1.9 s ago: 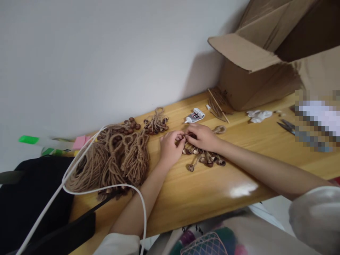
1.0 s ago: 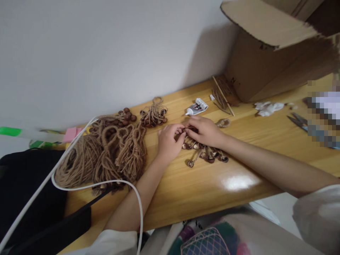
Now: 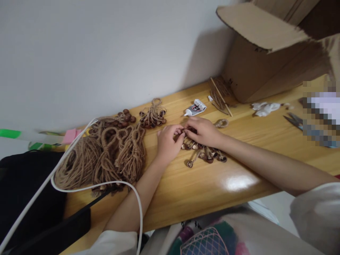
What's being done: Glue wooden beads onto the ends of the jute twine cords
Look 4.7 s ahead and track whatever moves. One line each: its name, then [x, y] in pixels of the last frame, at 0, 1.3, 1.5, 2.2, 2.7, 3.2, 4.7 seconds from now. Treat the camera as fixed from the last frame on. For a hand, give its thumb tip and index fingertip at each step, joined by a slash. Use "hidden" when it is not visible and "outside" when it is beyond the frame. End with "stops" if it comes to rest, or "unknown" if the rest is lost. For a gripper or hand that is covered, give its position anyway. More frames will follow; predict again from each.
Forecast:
jute twine tassel with wooden beads: [205, 149] [208, 151] [210, 146] [210, 145] [218, 134] [194, 122] [160, 122]
left hand: [181, 134]/[184, 130] [182, 135]/[183, 132] [179, 130]/[179, 127] [219, 129]/[216, 128] [210, 132]/[211, 129] [181, 107]/[177, 107] [152, 108]/[151, 107]
right hand: [185, 131]/[185, 131] [203, 128]/[198, 130] [213, 120]/[206, 120] [229, 105]/[222, 109] [227, 105]/[220, 109] [228, 106]/[221, 110] [225, 108]/[217, 111]

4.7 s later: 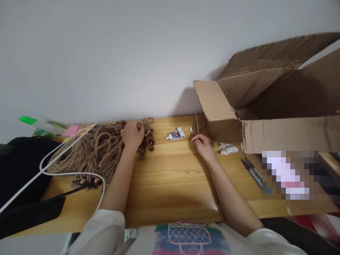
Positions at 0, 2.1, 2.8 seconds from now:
plain jute twine tassel: hidden [110, 150] [208, 166]
left hand: [142, 127]/[142, 125] [171, 142]/[170, 133] [172, 144]/[168, 133]
right hand: [197, 141]/[192, 142] [133, 128]/[125, 126] [196, 153]/[197, 155]

